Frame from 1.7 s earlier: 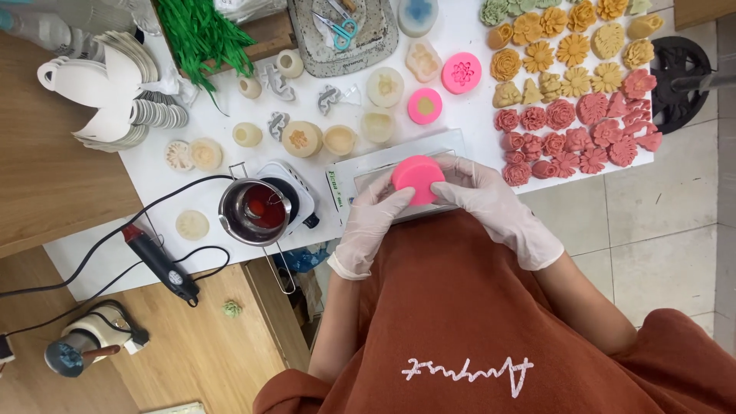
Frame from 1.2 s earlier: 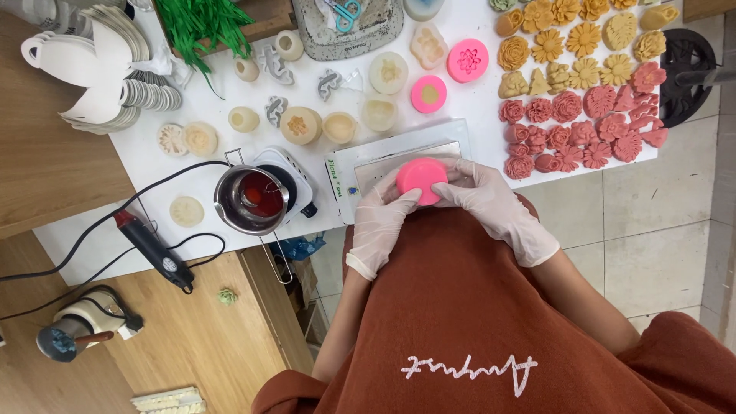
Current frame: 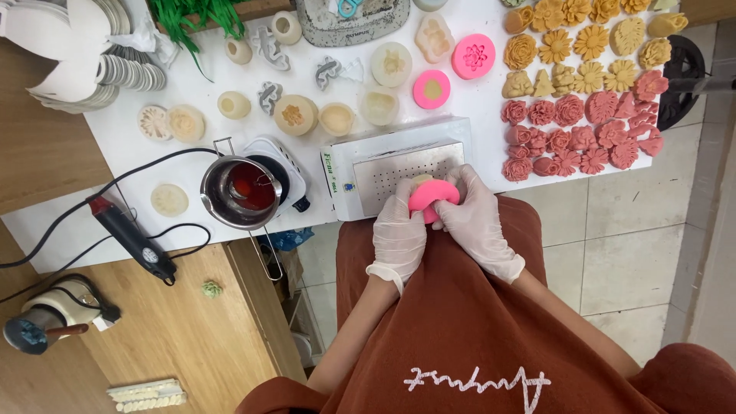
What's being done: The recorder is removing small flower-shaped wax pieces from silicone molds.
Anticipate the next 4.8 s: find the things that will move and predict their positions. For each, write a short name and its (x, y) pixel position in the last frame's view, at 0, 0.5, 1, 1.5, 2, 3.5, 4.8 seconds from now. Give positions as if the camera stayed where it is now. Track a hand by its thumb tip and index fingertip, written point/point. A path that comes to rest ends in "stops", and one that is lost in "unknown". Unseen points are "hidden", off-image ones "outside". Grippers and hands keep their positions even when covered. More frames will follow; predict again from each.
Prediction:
pink silicone mold with deep flower cavity: (434, 198) (434, 208) (432, 213) (430, 217) (428, 258) (523, 149) (493, 144)
yellow wax flower: (421, 181) (420, 185) (418, 191) (406, 184) (406, 184) (406, 189) (406, 196)
left hand: (418, 206)/(419, 184) (421, 218)/(417, 191) (421, 220)/(420, 199) (421, 225)/(417, 213) (395, 263)/(393, 262) (429, 190)/(387, 179) (423, 199)/(407, 179)
right hand: (437, 200)/(445, 189) (441, 206)/(451, 202) (440, 214)/(451, 204) (439, 220)/(449, 209) (469, 260)/(456, 245) (502, 168)/(535, 154) (477, 162)/(504, 144)

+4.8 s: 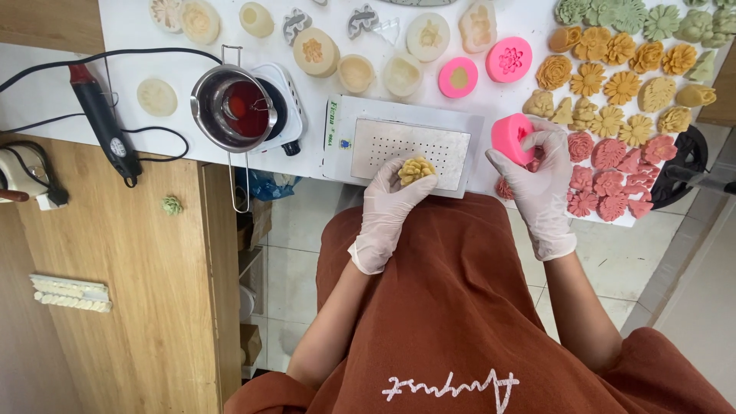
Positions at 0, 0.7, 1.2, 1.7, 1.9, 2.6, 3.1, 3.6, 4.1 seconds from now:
pink silicone mold with deep flower cavity: (513, 139) (511, 136) (509, 137) (528, 70) (521, 48) outside outside stops
yellow wax flower: (416, 173) (425, 175) (424, 178) (406, 176) (394, 177) (357, 180) (364, 173) (398, 179) (391, 175)
left hand: (431, 180)/(417, 158) (437, 192)/(429, 150) (434, 189)/(430, 154) (379, 168)/(400, 152) (354, 172)/(388, 156) (377, 195)/(360, 151) (393, 191)/(364, 142) (416, 191)/(398, 142) (418, 182)/(392, 136)
right hand: (490, 156)/(521, 143) (488, 153)/(520, 142) (486, 153)/(519, 143) (507, 89)/(542, 78) (501, 69)/(535, 45) outside (454, 156)/(444, 120) (435, 191)/(440, 152) (430, 182)/(436, 154)

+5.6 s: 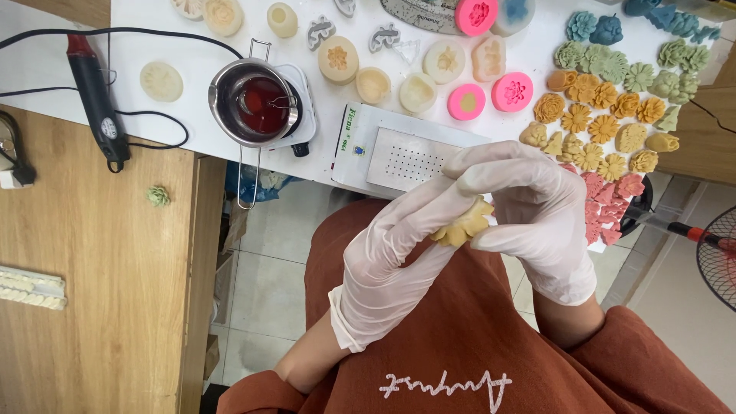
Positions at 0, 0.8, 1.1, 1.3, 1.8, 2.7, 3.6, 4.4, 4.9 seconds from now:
yellow wax flower: (463, 224) (462, 221) (459, 221) (456, 216) (448, 195) (460, 209) (475, 211) (458, 215) (461, 224)
left hand: (457, 237)/(459, 194) (456, 235)/(462, 197) (457, 231)/(458, 196) (457, 228)/(457, 188) (408, 192)/(442, 169) (418, 186)/(450, 191) (458, 214)/(463, 196) (472, 229)/(465, 193) (464, 235)/(467, 199)
right hand: (479, 251)/(475, 190) (472, 240)/(472, 194) (470, 238)/(470, 193) (469, 230)/(468, 190) (461, 240)/(469, 137) (445, 237)/(462, 159) (477, 244)/(484, 175) (476, 219)/(474, 191) (482, 232)/(474, 202)

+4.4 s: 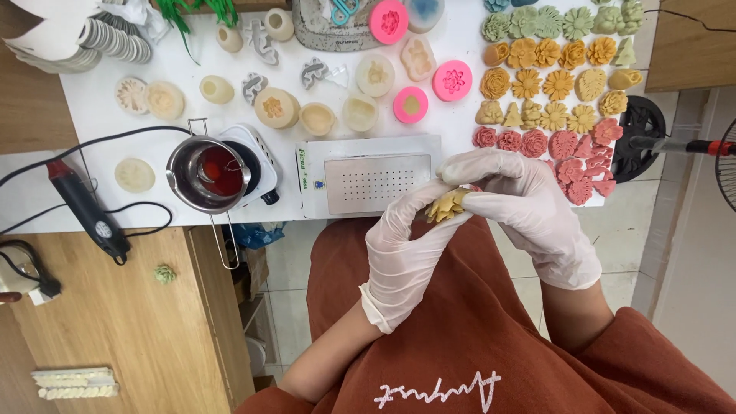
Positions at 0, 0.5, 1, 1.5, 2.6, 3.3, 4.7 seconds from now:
yellow wax flower: (447, 206) (450, 216) (447, 215) (440, 205) (441, 195) (506, 164) (469, 113)
left hand: (464, 217)/(445, 184) (455, 225)/(440, 191) (457, 224)/(442, 190) (454, 218)/(437, 181) (392, 196)/(434, 182) (377, 208)/(413, 200) (370, 208)/(401, 196)
right hand: (469, 205)/(459, 178) (471, 218)/(458, 189) (466, 217)/(454, 188) (478, 218)/(450, 166) (421, 226)/(455, 154) (485, 184)/(530, 122) (458, 132)/(479, 74)

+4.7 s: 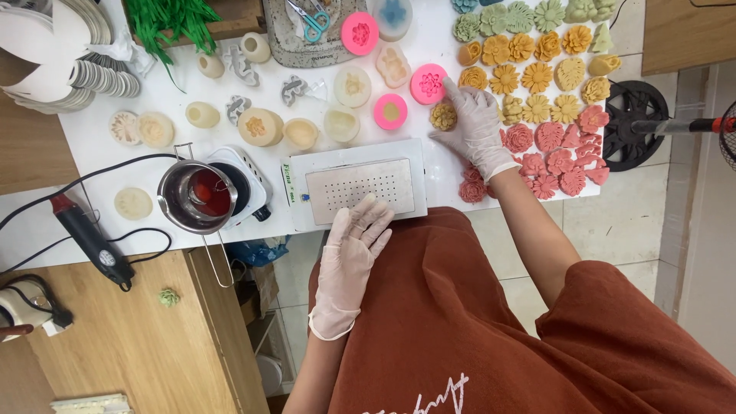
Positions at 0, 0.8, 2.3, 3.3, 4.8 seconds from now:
yellow wax flower: (444, 115) (450, 126) (457, 127) hidden (393, 102)
pink silicone mold filled with yellow wax: (390, 112) (390, 112) (390, 112) (390, 112) (351, 151)
pink silicone mold with shallow flower pattern: (429, 84) (436, 75) (357, 35) stops
left hand: (339, 213)/(371, 199) (329, 221)/(364, 205) (387, 310)/(378, 266) (491, 323)/(455, 291) (339, 152)/(334, 126)
right hand: (434, 134)/(446, 77) (426, 87)/(443, 56) (451, 134)/(458, 108) (422, 155)/(409, 111) (355, 153)/(359, 127)

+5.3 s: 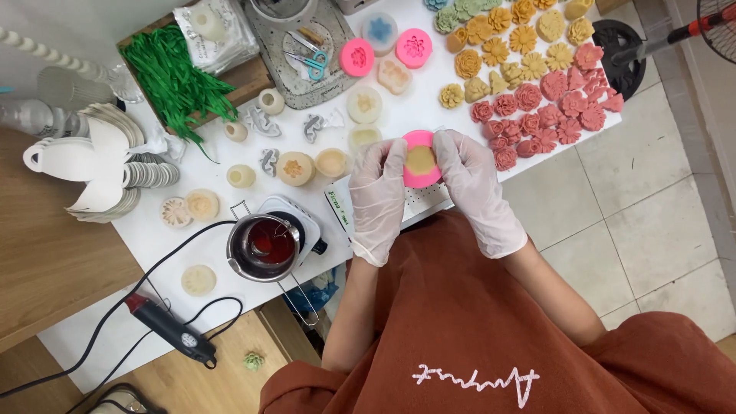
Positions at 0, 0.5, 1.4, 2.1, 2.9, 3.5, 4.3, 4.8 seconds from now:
pink silicone mold filled with yellow wax: (420, 159) (426, 159) (427, 155) (432, 151) (420, 170) (418, 189) stops
left hand: (401, 147)/(402, 146) (400, 148)/(406, 151) (392, 141)/(405, 146) (406, 142)/(408, 131) (410, 165)/(407, 145) (416, 203)/(407, 193) (418, 190)/(402, 202) (416, 200)/(408, 211)
right hand: (440, 140)/(429, 156) (441, 137)/(434, 148) (466, 129)/(445, 139) (460, 131)/(450, 131) (445, 192)/(451, 150) (433, 191)/(428, 179) (426, 190)/(438, 182) (426, 193)/(440, 187)

